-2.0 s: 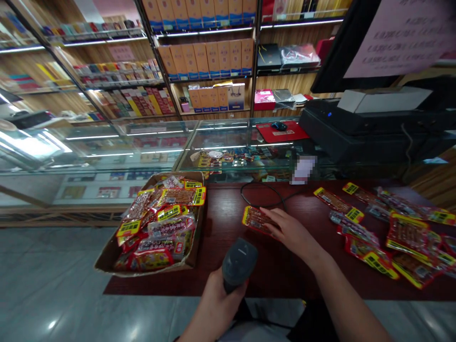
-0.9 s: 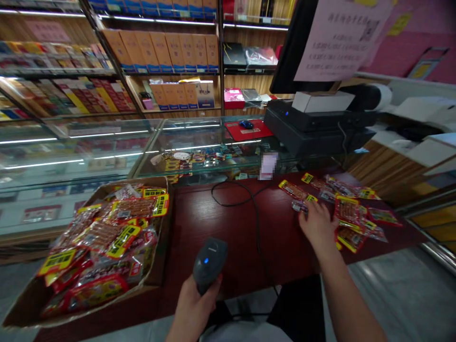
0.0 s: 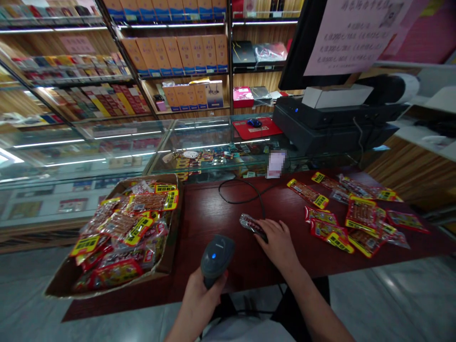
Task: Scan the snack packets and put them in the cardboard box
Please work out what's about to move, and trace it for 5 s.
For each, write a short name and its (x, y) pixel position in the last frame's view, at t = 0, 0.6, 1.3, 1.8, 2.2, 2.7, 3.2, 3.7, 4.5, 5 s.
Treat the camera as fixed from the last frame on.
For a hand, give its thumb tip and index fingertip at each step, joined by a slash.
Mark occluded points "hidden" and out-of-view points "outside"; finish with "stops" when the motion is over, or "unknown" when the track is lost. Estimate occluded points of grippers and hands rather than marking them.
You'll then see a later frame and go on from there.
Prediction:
gray handheld barcode scanner: (217, 258) (221, 261) (196, 260) (189, 264) (219, 249) (217, 253) (225, 258) (233, 268) (239, 276) (239, 273)
clear dark red snack packet: (254, 227) (258, 228) (212, 212) (141, 201) hidden hidden hidden hidden hidden hidden
red-bordered snack packet: (327, 231) (327, 231) (327, 231) (327, 231) (327, 231) (300, 229) (285, 224) (269, 224) (263, 226) (259, 225)
left hand: (229, 271)/(221, 284) (234, 277)/(224, 289) (211, 270)/(205, 285) (203, 271)/(196, 290) (232, 260)/(223, 278) (232, 264)/(221, 283) (235, 273)/(227, 282) (232, 291)/(238, 287) (227, 305)/(242, 291) (228, 303)/(242, 286)
right hand: (259, 234)/(255, 222) (266, 237)/(257, 220) (219, 222)/(213, 203) (175, 219)/(171, 200) (325, 229)/(330, 219) (299, 233)/(301, 221) (288, 228)/(282, 220) (272, 222)/(271, 213) (265, 221)/(258, 206) (260, 221)/(249, 206)

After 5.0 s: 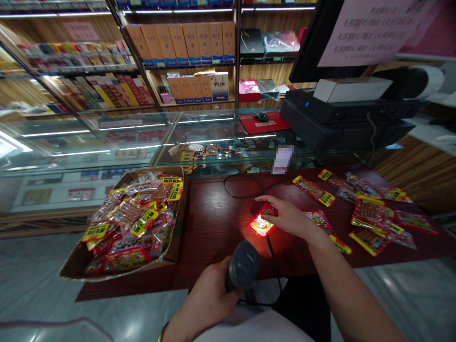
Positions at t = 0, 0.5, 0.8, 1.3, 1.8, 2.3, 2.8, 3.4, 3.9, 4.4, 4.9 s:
gray handheld barcode scanner: (244, 265) (232, 263) (215, 266) (217, 262) (241, 257) (233, 257) (235, 257) (245, 272) (241, 271) (206, 265) (223, 257)
red-bordered snack packet: (264, 219) (233, 202) (170, 176) hidden hidden hidden hidden hidden hidden hidden hidden
red-bordered snack packet: (316, 219) (316, 219) (316, 219) (316, 219) (308, 216) (284, 219) (277, 222) (273, 223) (263, 217) (165, 172) (163, 176)
left hand: (232, 292)/(247, 277) (225, 290)/(234, 275) (209, 292)/(216, 280) (214, 281)/(223, 272) (241, 274)/(246, 269) (232, 274)/(238, 271) (233, 275)/(240, 269) (232, 298)/(246, 285) (230, 299)/(244, 284) (203, 288)/(211, 277) (222, 274)/(228, 266)
right hand: (265, 216)/(255, 201) (237, 197)/(233, 188) (179, 176)/(171, 169) (227, 196)/(217, 190) (310, 222)/(305, 209) (284, 216)/(281, 205) (283, 227)/(281, 206) (278, 215)/(273, 202) (267, 209)/(262, 196) (173, 178)/(163, 166) (283, 215)/(277, 208)

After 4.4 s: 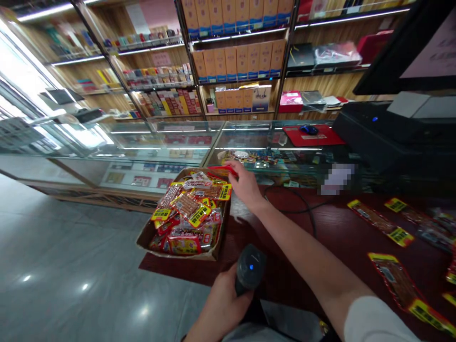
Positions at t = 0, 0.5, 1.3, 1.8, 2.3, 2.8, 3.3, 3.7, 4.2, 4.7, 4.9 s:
gray handheld barcode scanner: (250, 269) (266, 266) (282, 270) (285, 275) (282, 286) (282, 294) (282, 294) (284, 296) (254, 275) (240, 269) (259, 270)
yellow-ended snack stick packet: (403, 285) (403, 285) (336, 248) (312, 240) (308, 243) (309, 245) (307, 245) (308, 246) (256, 192) (210, 189) (210, 189)
left hand: (247, 291)/(255, 282) (265, 283)/(271, 278) (280, 289)/(287, 285) (281, 298)/(290, 286) (280, 311)/(285, 300) (281, 323)/(284, 316) (283, 322)/(285, 319) (286, 323)/(288, 319) (256, 298)/(256, 297) (244, 287)/(245, 290) (263, 290)/(263, 290)
right hand: (228, 178)/(222, 166) (341, 238)/(332, 228) (341, 250)/(334, 236) (318, 241)/(305, 229) (312, 244)/(299, 231) (313, 244)/(301, 231) (312, 246)/(300, 233) (310, 246)/(300, 234) (264, 197)/(254, 184) (233, 197)/(220, 194) (316, 201)/(307, 193)

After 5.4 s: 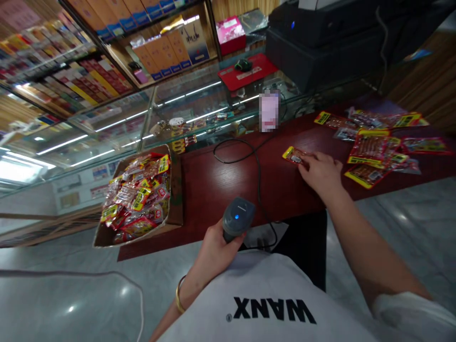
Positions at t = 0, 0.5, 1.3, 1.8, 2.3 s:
gray handheld barcode scanner: (238, 219) (243, 227) (217, 230) (211, 213) hidden
long yellow-ended snack stick packet: (301, 159) (307, 167) (252, 184) (239, 176) (192, 166)
left hand: (240, 234)/(242, 231) (246, 245)/(246, 244) (222, 246)/(223, 246) (215, 225)/(217, 225) unknown
right hand: (301, 162)/(301, 155) (306, 171)/(311, 161) (254, 184)/(246, 183) (242, 177)/(235, 179) (193, 163)/(186, 155)

